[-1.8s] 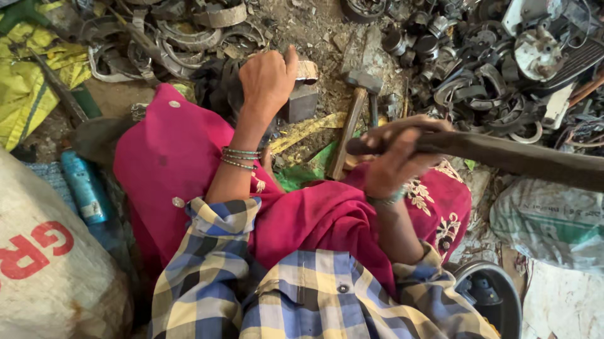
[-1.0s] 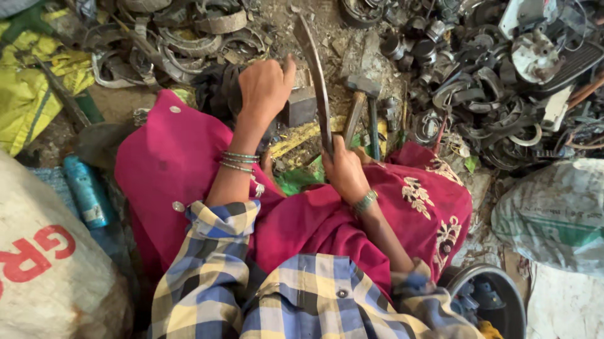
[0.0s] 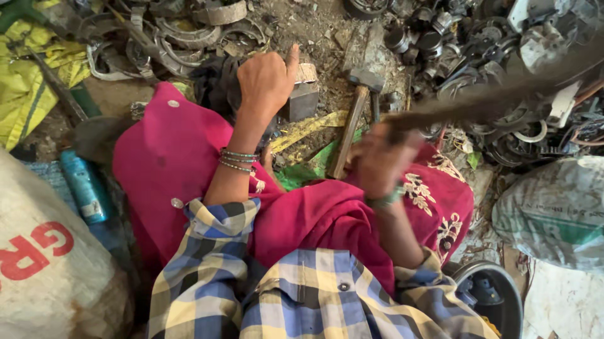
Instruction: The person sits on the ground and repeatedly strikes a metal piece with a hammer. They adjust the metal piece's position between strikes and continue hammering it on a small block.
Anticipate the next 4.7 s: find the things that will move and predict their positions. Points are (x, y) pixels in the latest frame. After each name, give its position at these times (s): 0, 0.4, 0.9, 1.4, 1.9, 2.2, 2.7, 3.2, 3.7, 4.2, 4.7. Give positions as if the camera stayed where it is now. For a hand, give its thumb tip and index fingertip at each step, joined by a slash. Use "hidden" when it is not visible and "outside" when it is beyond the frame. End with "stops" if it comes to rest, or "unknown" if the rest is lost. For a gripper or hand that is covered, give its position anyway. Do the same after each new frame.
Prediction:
curved machete: (491, 99) (406, 65) (352, 79) (329, 79) (324, 87) (509, 126) (479, 99) (398, 76) (353, 75) (343, 98) (323, 84)
left hand: (299, 48)/(277, 75) (284, 37)/(268, 68) (284, 47)/(269, 71) (285, 45)/(272, 72) (291, 45)/(279, 73) (292, 47)/(278, 79) (294, 47)/(281, 78) (292, 47)/(279, 79) (290, 47)/(277, 77) (285, 44)/(270, 74) (295, 50)/(279, 79)
right hand: (366, 125)/(373, 118) (362, 135)/(371, 127) (338, 151)/(346, 146) (329, 148)/(334, 141) (327, 144)/(334, 138) (396, 136)/(396, 129) (387, 138)/(386, 131) (360, 138)/(360, 135) (337, 143)/(342, 140) (334, 140)/(339, 140) (330, 143)/(335, 137)

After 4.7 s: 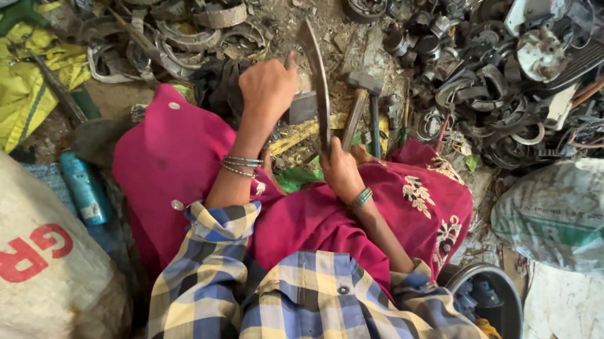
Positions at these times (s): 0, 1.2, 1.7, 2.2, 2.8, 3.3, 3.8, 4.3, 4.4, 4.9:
curved machete: (322, 87) (326, 87) (321, 82) (453, 108) (367, 75) (476, 105) (486, 116) (489, 99) (503, 137) (499, 96)
left hand: (294, 53)/(278, 82) (294, 53)/(281, 75) (296, 50)/(279, 84) (299, 48)/(280, 81) (300, 52)/(281, 84) (290, 43)/(271, 80) (283, 46)/(266, 76) (286, 48)/(269, 75) (287, 50)/(271, 80) (284, 51)/(268, 71)
right hand: (329, 145)/(335, 140) (325, 142)/(336, 137) (332, 137)/(339, 131) (350, 128)/(357, 122) (338, 129)/(342, 124) (359, 136)/(362, 130) (370, 148)/(374, 141) (387, 129)/(387, 124) (395, 125)/(393, 119) (407, 119)/(407, 114)

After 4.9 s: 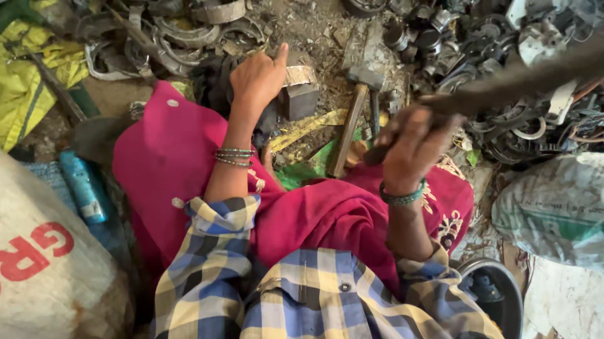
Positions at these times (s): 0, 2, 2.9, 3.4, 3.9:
curved machete: (500, 91) (322, 80) (329, 98) (319, 104) (312, 111)
curved metal brake shoe: (295, 75) (295, 75) (288, 70) (279, 73) (274, 68)
left hand: (283, 47)/(267, 68) (286, 46)/(274, 75) (275, 42)/(260, 69) (269, 55)/(249, 69) (265, 59)/(253, 59)
right hand: (408, 115)/(408, 110) (340, 140)/(350, 127) (319, 138)/(325, 141) (298, 149)/(301, 140) (272, 325)/(254, 317)

